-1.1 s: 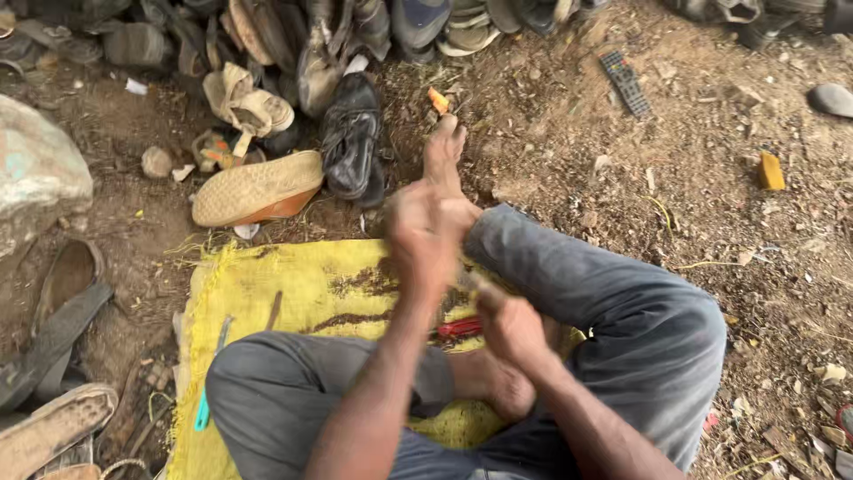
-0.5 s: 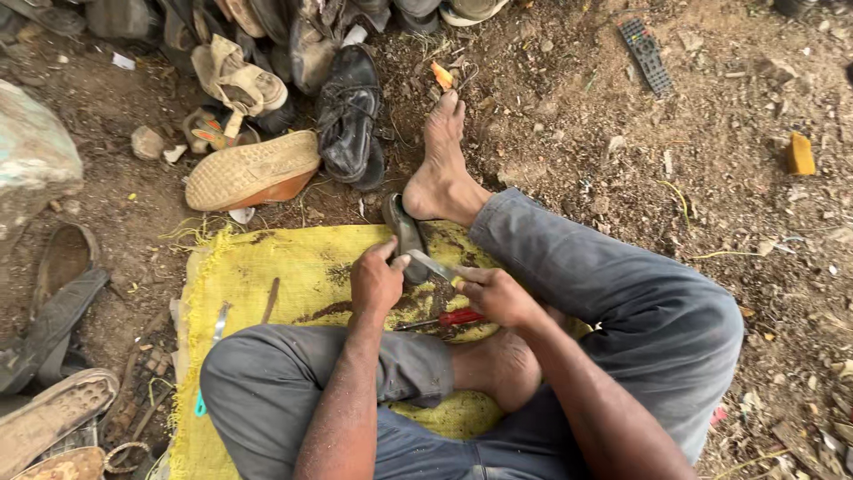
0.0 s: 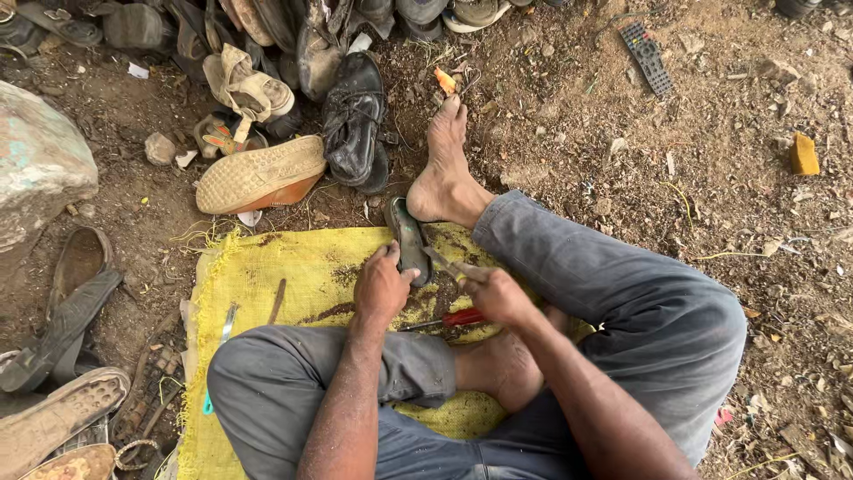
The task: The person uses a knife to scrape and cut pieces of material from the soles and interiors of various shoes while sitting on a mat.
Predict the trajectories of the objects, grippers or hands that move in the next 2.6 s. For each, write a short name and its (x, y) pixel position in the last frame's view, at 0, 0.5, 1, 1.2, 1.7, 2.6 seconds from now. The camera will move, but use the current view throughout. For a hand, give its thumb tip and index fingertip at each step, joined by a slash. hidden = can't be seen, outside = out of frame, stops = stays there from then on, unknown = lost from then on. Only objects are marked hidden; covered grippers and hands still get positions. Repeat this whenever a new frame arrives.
knife with yellow handle: (449, 267) (455, 244) (455, 238) (453, 246) (420, 258) (449, 240)
small dark shoe: (409, 240) (407, 238) (408, 241) (378, 257) hidden hidden
black leather lace-up shoe: (353, 119) (353, 119) (353, 119) (353, 119) (353, 119) (373, 245)
left hand: (419, 273)/(390, 240) (398, 252)/(386, 255) (410, 262)/(386, 267) (368, 265)/(359, 273) (384, 185)/(368, 181) (367, 287)/(362, 279)
right hand: (458, 278)/(451, 259) (463, 264)/(458, 245) (465, 260)/(459, 242) (460, 268)/(459, 247) (436, 279)/(432, 268) (457, 265)/(457, 235)

